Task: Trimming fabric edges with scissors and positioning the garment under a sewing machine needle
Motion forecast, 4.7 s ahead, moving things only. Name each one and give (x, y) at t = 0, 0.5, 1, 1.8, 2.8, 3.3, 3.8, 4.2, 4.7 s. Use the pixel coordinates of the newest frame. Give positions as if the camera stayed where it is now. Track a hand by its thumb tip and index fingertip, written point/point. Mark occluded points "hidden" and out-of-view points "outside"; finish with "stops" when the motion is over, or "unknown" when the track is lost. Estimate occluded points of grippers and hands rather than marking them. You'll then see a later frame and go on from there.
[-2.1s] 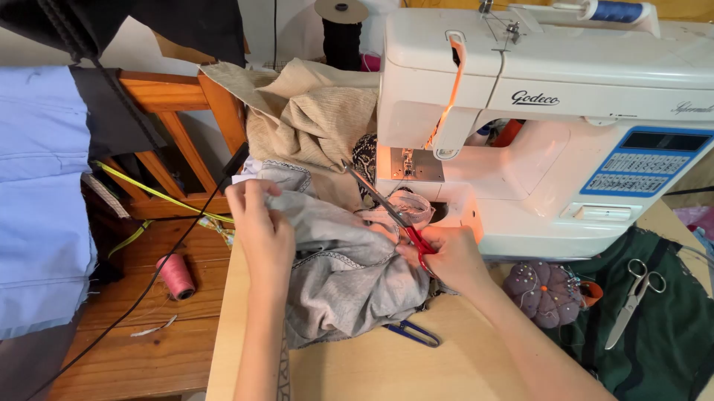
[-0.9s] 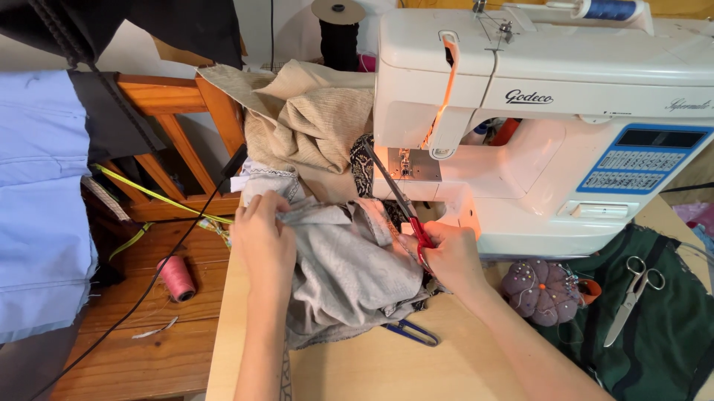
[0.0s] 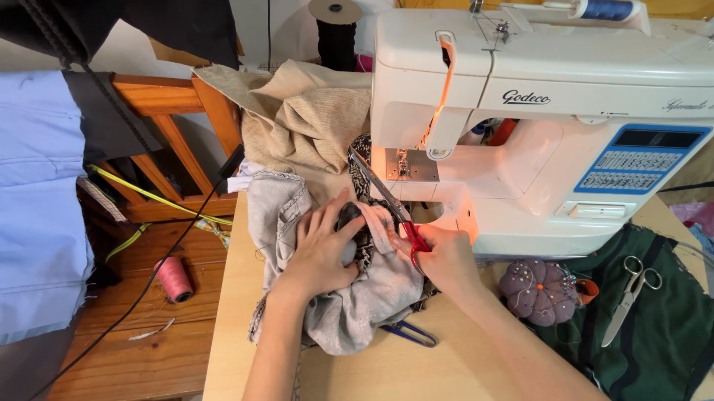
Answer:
red-handled scissors: (399, 212) (401, 212) (402, 212) (417, 207) (415, 218) (426, 212) (426, 204) (430, 205) (400, 224)
left hand: (354, 272)/(363, 226) (364, 239)/(344, 227) (369, 221)/(362, 221) (354, 257)/(364, 204) (321, 199)/(335, 179) (348, 221)/(340, 200) (358, 226)/(334, 247) (354, 215)/(332, 238) (375, 223)/(353, 243)
right hand: (400, 245)/(415, 256) (398, 241)/(415, 255) (399, 241)/(413, 254) (411, 236)/(410, 233) (416, 237)/(425, 247) (423, 233)/(429, 247) (419, 230)/(424, 239) (411, 230)/(419, 226) (389, 248)/(407, 221)

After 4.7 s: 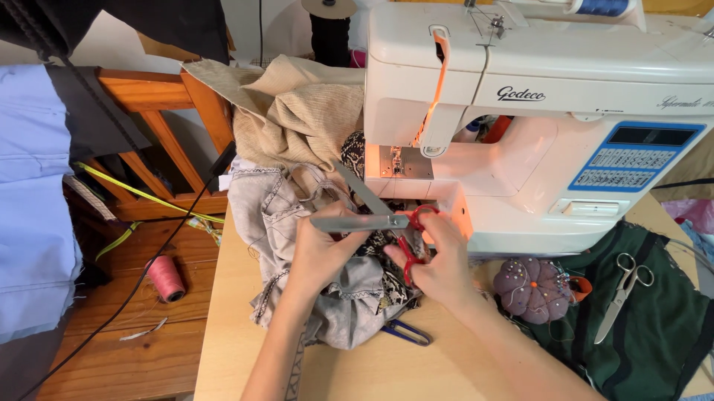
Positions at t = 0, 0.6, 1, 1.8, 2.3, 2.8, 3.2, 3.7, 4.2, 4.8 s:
red-handled scissors: (395, 222) (407, 210) (410, 208) (406, 208) (401, 216) (388, 246) (405, 260) (411, 264) (429, 275) (429, 275)
left hand: (369, 221)/(347, 242) (379, 241)/(376, 224) (383, 246)/(381, 222) (350, 251)/(357, 237) (348, 245)/(349, 232) (346, 243)/(347, 227) (367, 245)/(371, 214) (371, 237)/(374, 214) (389, 243)/(394, 218) (388, 233)/(391, 224)
right hand: (383, 246)/(401, 219) (392, 239)/(399, 229) (395, 238)/(404, 231) (390, 240)/(403, 232) (389, 247)/(414, 255) (397, 274)/(409, 267) (406, 274)/(419, 273) (405, 281)/(420, 273) (398, 234)/(393, 210) (529, 177)/(531, 176)

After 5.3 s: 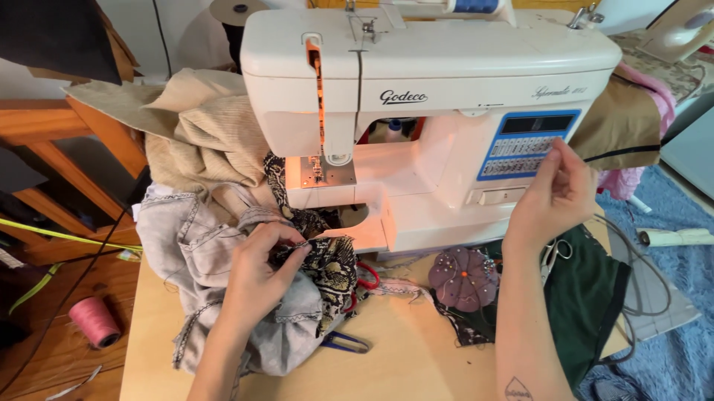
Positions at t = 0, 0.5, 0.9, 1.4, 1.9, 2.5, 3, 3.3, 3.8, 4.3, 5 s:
grey denim garment with snakeskin-print panel: (254, 278) (254, 281) (255, 277) (253, 277) (253, 278) (253, 278) (250, 279) (257, 274) (263, 263) (262, 258) (259, 246)
left hand: (305, 247)/(301, 244) (335, 214)/(331, 209) (333, 215)/(326, 213) (333, 213)/(328, 211) (332, 214)/(327, 210) (332, 212)/(327, 210) (325, 211)/(320, 210) (326, 206)/(315, 197) (280, 192)/(289, 203) (295, 183)/(301, 183) (315, 174)/(301, 173)
right hand: (559, 155)/(559, 141) (556, 134)/(558, 120) (552, 142)/(549, 138) (554, 140)/(549, 138) (554, 132)/(547, 137) (551, 133)/(548, 138) (358, 197)/(363, 185) (336, 195)/(326, 190) (325, 188)/(322, 183) (334, 185)/(335, 179) (331, 158)/(343, 165)

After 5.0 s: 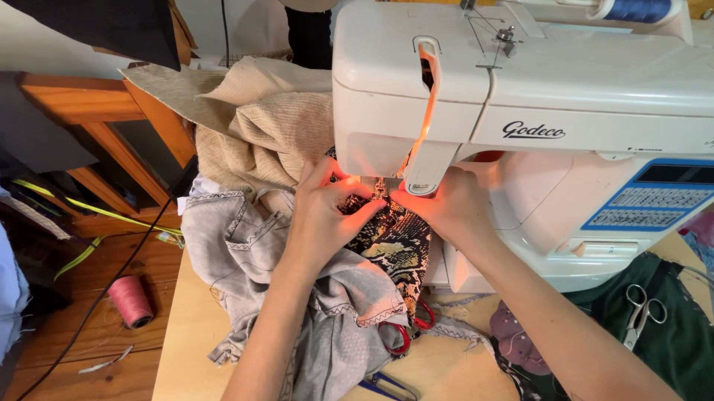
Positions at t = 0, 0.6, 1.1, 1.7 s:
right hand: (406, 186)/(422, 197) (401, 184)/(421, 195) (404, 183)/(423, 195) (415, 174)/(430, 185)

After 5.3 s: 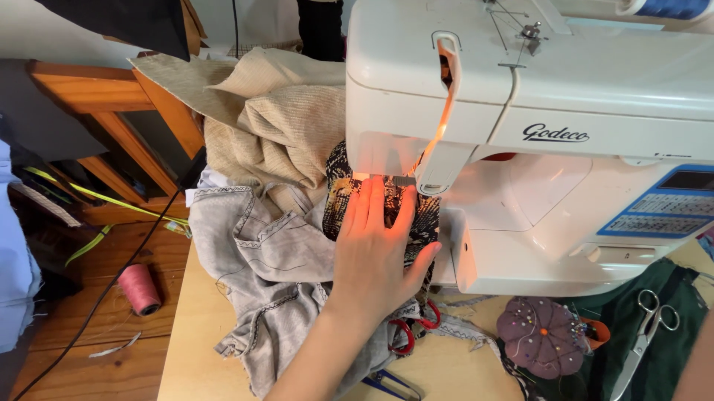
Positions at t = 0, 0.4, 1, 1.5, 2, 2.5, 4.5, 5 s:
left hand: (435, 246)/(409, 192) (417, 256)/(403, 198) (392, 248)/(388, 212) (385, 247)/(392, 203) (387, 257)/(395, 210) (399, 265)/(397, 202) (396, 273)/(403, 201) (392, 268)/(402, 200)
right hand: (677, 226)/(674, 230) (475, 195)/(460, 207) (418, 186)/(410, 180) (405, 189)/(415, 187) (403, 189)/(415, 185) (416, 184)/(424, 181) unknown

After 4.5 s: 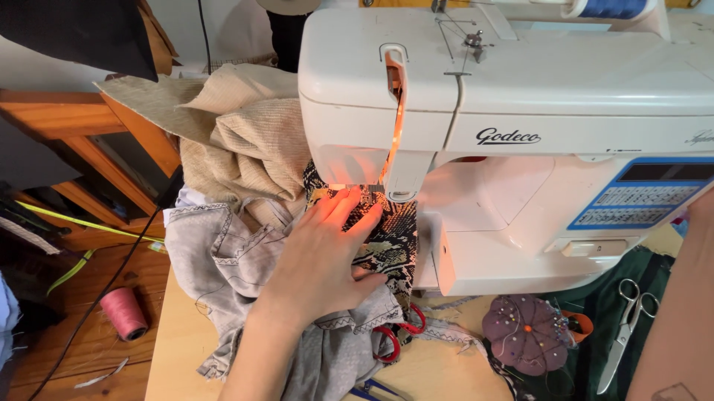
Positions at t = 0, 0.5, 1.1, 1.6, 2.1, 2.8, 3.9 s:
left hand: (378, 279)/(380, 208) (375, 275)/(379, 206) (365, 271)/(368, 226) (368, 224)/(351, 201) (367, 230)/(347, 207) (368, 227)/(349, 204) (365, 229)/(340, 197)

